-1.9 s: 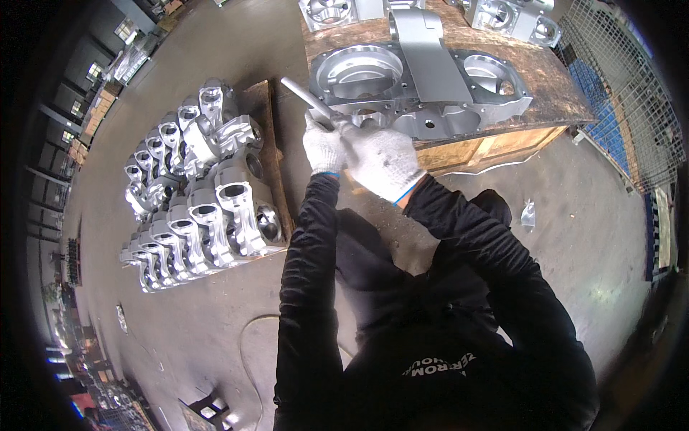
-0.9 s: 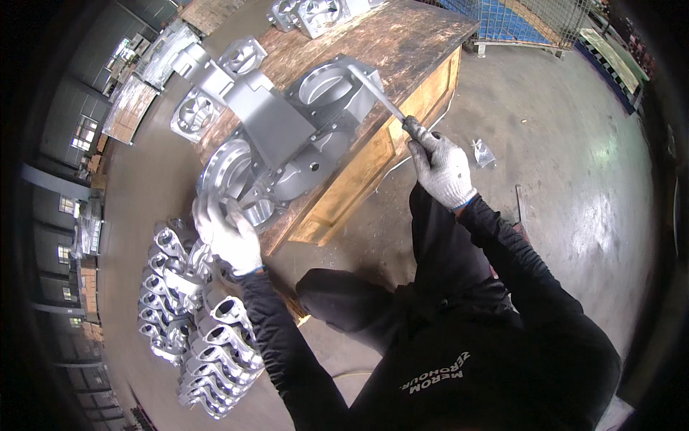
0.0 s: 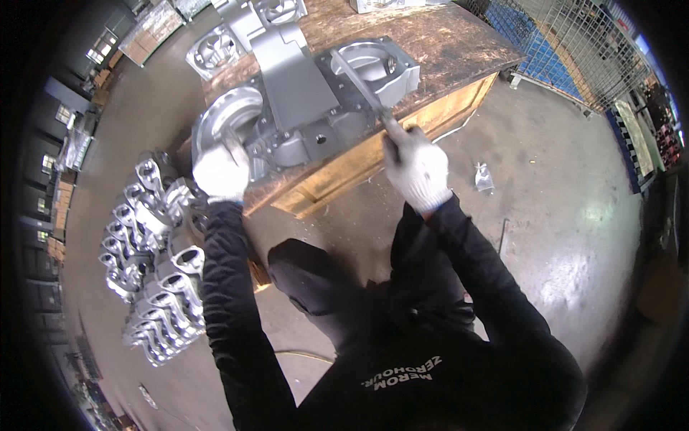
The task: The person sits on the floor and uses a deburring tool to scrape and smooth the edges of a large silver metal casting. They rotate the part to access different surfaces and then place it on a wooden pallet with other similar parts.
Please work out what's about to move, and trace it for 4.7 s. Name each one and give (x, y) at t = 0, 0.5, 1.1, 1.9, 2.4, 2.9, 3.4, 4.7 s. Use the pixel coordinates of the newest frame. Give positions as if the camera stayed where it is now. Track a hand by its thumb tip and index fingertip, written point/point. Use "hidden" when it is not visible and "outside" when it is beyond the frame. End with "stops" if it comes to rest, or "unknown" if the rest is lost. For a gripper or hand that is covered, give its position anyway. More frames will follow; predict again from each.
metal hand file with dark handle: (372, 100) (358, 100) (352, 150) (345, 138) (346, 142) (355, 144) (305, 135) (292, 110)
large silver metal casting: (305, 108) (300, 99) (309, 106) (302, 104) (302, 104) (302, 104) (285, 110) (291, 101)
left hand: (234, 134)/(231, 157) (224, 108)/(219, 118) (224, 104)/(223, 118) (356, 136)/(381, 158) (345, 138)/(368, 159) (308, 151)/(308, 151) (215, 111)/(211, 129) (210, 110)/(202, 121)
right hand: (391, 146)/(390, 123) (382, 148)/(380, 123) (379, 173)/(381, 161) (389, 177)/(378, 161) (377, 179)/(366, 159) (364, 176)/(361, 151) (304, 160)/(305, 154) (284, 129)/(283, 131)

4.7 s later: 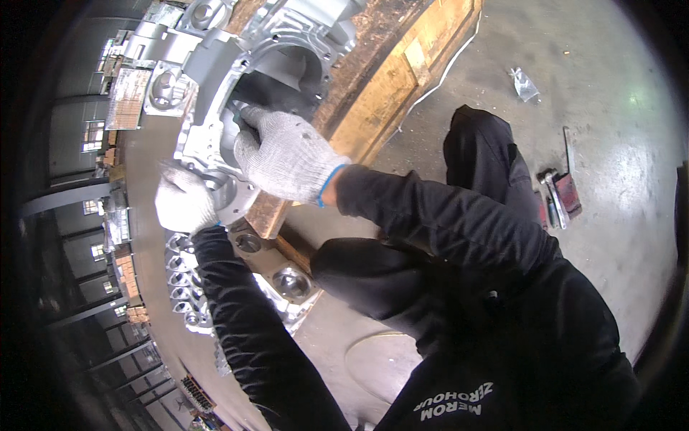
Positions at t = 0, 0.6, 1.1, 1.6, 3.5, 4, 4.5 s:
metal hand file with dark handle: (239, 110) (269, 92) (296, 78) (317, 106) (336, 67) (356, 65) (285, 77)
large silver metal casting: (258, 92) (273, 93) (266, 90) (256, 78) hidden hidden (288, 93)
left hand: (163, 162)/(171, 171) (178, 139)/(186, 151) (168, 149)/(183, 158) (188, 165)/(166, 157) unknown
right hand: (238, 139)/(248, 136) (298, 99)/(293, 91) (358, 88)/(327, 94) (356, 130)/(342, 112) (379, 89)/(367, 56) (400, 87)/(390, 58) (293, 77)/(293, 83)

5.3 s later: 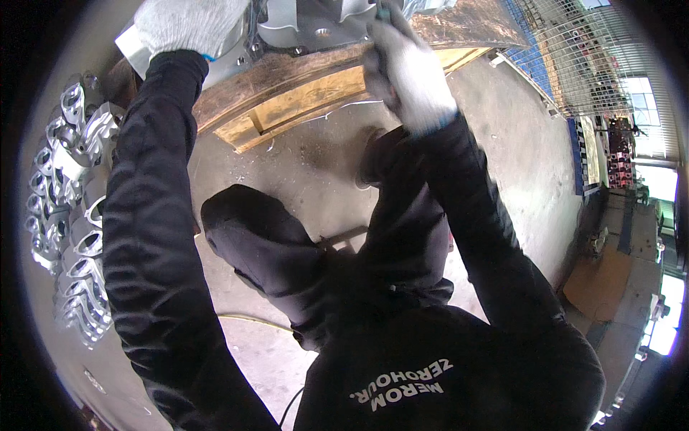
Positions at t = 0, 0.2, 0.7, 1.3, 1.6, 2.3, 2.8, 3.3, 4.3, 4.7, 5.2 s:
metal hand file with dark handle: (381, 11) (377, 13) (367, 4) (371, 11) (376, 26) (365, 24) (366, 45) (377, 47) (395, 61) (390, 33) (391, 21)
large silver metal casting: (307, 19) (305, 20) (297, 1) (298, 3) (303, 6) outside outside outside outside stops
left hand: outside outside/(205, 3) outside outside outside outside outside/(201, 0) outside (394, 75)/(388, 46) (388, 50)/(376, 36) (398, 32)/(385, 30)
right hand: (373, 38)/(363, 24) (366, 29)/(363, 7) (354, 21)/outside (364, 39)/(361, 20) (370, 48)/(374, 24) (356, 42)/(359, 23) (359, 74)/(370, 47) (380, 76)/(378, 53) (413, 89)/(405, 88) (410, 56)/(410, 62) (412, 50)/(413, 56)

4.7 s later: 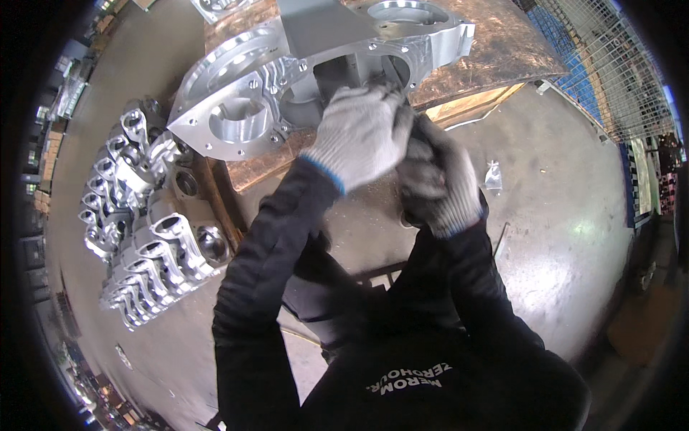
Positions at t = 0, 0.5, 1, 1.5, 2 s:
metal hand file with dark handle: (403, 97) (399, 87) (412, 115) (399, 89) (386, 83)
large silver metal casting: (328, 67) (328, 67) (328, 67) (333, 72) (339, 81)
left hand: (402, 114)/(395, 97) (407, 98)/(399, 93) (401, 110)/(379, 79) (246, 33)/(235, 68) (239, 30)/(239, 61)
right hand: (423, 119)/(419, 129) (420, 116)/(418, 125) (427, 124)/(437, 137) (407, 96)/(409, 116) (390, 83)/(407, 97)

